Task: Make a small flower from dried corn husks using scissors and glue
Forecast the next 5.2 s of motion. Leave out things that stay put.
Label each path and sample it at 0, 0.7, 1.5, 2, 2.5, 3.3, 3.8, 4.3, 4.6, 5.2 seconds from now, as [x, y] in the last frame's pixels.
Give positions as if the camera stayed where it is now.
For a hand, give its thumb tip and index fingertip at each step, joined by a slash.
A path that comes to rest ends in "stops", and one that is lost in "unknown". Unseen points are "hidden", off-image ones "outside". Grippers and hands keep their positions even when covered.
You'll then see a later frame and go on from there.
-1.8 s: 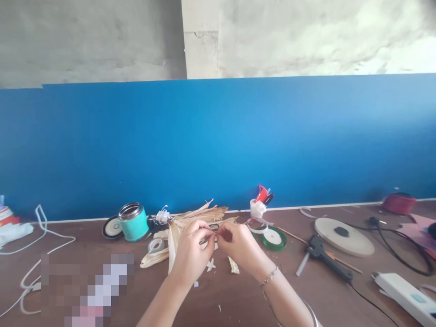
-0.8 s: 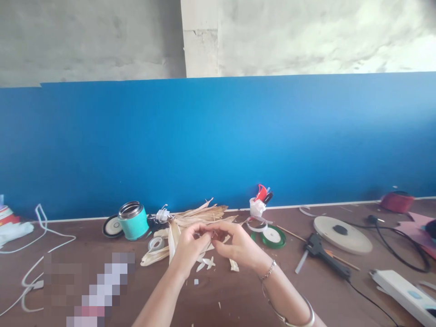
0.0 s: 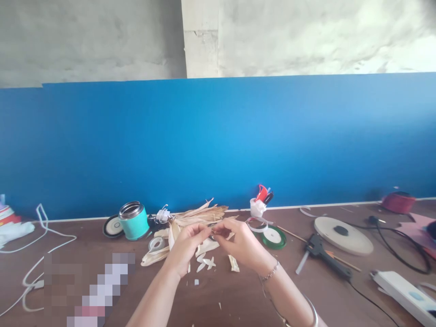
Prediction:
left hand: [211, 228]/[210, 236] [206, 231]/[206, 241] [212, 236]/[218, 235] [211, 235]/[214, 241] [213, 233]/[214, 238] [211, 230]/[213, 233] [206, 222]/[211, 230] [212, 240]/[215, 246] [211, 232]/[217, 233] [210, 232]/[215, 235]
right hand: [219, 236]/[214, 235] [223, 233]/[217, 238] [226, 234]/[222, 241] [226, 234]/[223, 241] [225, 233]/[222, 240] [226, 232]/[223, 238] [225, 233]/[220, 234] [220, 236]/[221, 240] [216, 228]/[221, 237] [221, 235]/[214, 236]

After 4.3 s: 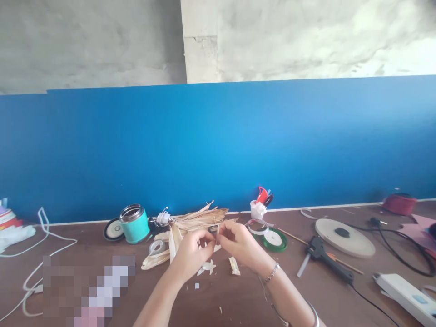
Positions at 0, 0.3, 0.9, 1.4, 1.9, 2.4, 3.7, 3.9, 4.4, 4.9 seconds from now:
left hand: [212, 242]/[215, 248] [211, 235]/[217, 235] [210, 235]/[215, 237] [211, 237]/[215, 238] [216, 240]/[214, 243] [219, 236]/[215, 241] [211, 228]/[210, 234] stops
right hand: [220, 238]/[221, 242] [216, 230]/[221, 240] [221, 237]/[214, 238] [219, 236]/[221, 240] [219, 239]/[218, 238] [223, 238]/[217, 240] [221, 236]/[218, 239] stops

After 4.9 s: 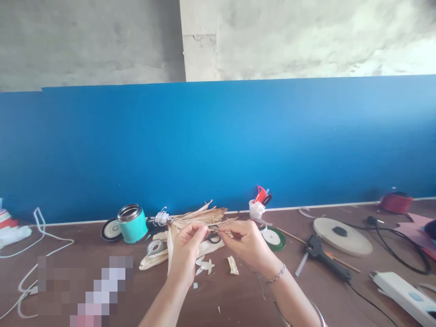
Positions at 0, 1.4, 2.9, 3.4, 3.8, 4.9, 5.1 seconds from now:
thin twisted corn husk strip: [214, 230] [217, 234] [216, 233] [217, 231] [204, 234] [224, 245] [221, 260]
left hand: [207, 226]/[207, 230] [210, 238]/[215, 242] [207, 235]/[211, 243] [211, 234]/[214, 238] [200, 223]/[205, 229] [228, 249]/[230, 262] [221, 261]/[224, 259]
right hand: [221, 233]/[214, 239] [225, 234]/[226, 242] [224, 234]/[221, 239] [222, 230]/[218, 236] [206, 238]/[205, 247] [226, 238]/[231, 249] [226, 257]/[229, 272]

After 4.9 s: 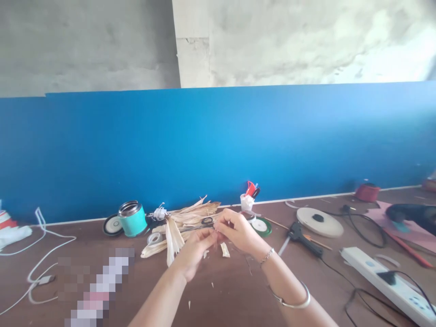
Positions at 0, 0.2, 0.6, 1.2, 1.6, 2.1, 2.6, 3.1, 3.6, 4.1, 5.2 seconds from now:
thin twisted corn husk strip: [215, 229] [213, 242] [211, 252] [206, 245] [210, 247] [208, 251] [207, 250] [211, 248] [212, 250] [218, 251] [213, 253]
left hand: [218, 231]/[221, 242] [213, 241]/[216, 241] [210, 250]/[212, 248] [204, 234]/[205, 233] [211, 244]/[211, 244] [206, 243]/[209, 244] [206, 243]/[207, 245] [211, 246]/[214, 249] [213, 247]/[215, 249] [219, 254]/[219, 260] [216, 252]/[212, 262]
right hand: [217, 223]/[221, 232] [218, 239]/[220, 251] [210, 260]/[214, 271] [221, 248]/[219, 244] [206, 251]/[211, 258] [208, 256]/[213, 264] [206, 255]/[205, 258] [209, 251]/[211, 264] [210, 251]/[214, 263] [217, 244]/[219, 254] [218, 250]/[216, 259]

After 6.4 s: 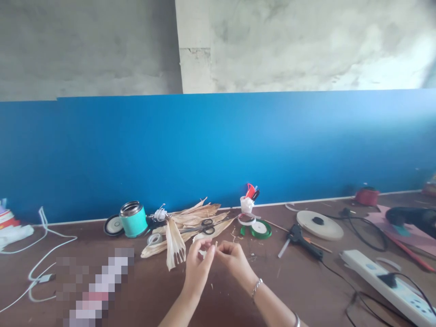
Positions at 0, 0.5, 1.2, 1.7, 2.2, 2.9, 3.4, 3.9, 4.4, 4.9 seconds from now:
thin twisted corn husk strip: [215, 245] [210, 247] [215, 249] [219, 250] [218, 250] [216, 249] [201, 236] [197, 234] [193, 232] [201, 239]
small corn husk petal: hidden hidden hidden hidden hidden hidden hidden hidden [202, 246] [205, 234]
left hand: [214, 246]/[213, 244] [211, 242]/[214, 248] [219, 249]/[220, 263] [219, 252]/[220, 262] [220, 250]/[224, 260] [219, 250]/[221, 258] [203, 238]/[205, 245] unknown
right hand: [211, 250]/[219, 260] [214, 246]/[213, 250] [217, 247]/[216, 252] [221, 244]/[224, 250] [218, 245]/[223, 255] [218, 244]/[224, 251] [221, 238]/[220, 242] [209, 246]/[208, 253] [209, 248]/[205, 250] [207, 236]/[210, 239]

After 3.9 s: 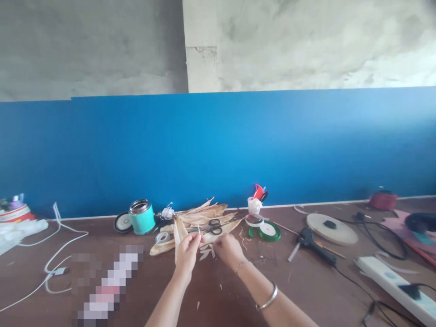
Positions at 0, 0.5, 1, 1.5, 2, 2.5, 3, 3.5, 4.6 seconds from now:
thin twisted corn husk strip: [205, 234] [202, 231] [210, 239] [212, 239] [212, 239] [209, 236] [212, 239] [212, 238] [217, 238]
small corn husk petal: hidden [210, 246] [214, 235] [214, 233] [215, 234] [211, 236] [213, 236] [211, 236] hidden
right hand: [217, 246]/[216, 253] [217, 248]/[213, 250] [215, 236]/[218, 239] [215, 236]/[219, 238] [216, 238]/[218, 242] [212, 241]/[215, 242] [212, 241]/[215, 242] [213, 239]/[213, 238] [275, 233]/[271, 230]

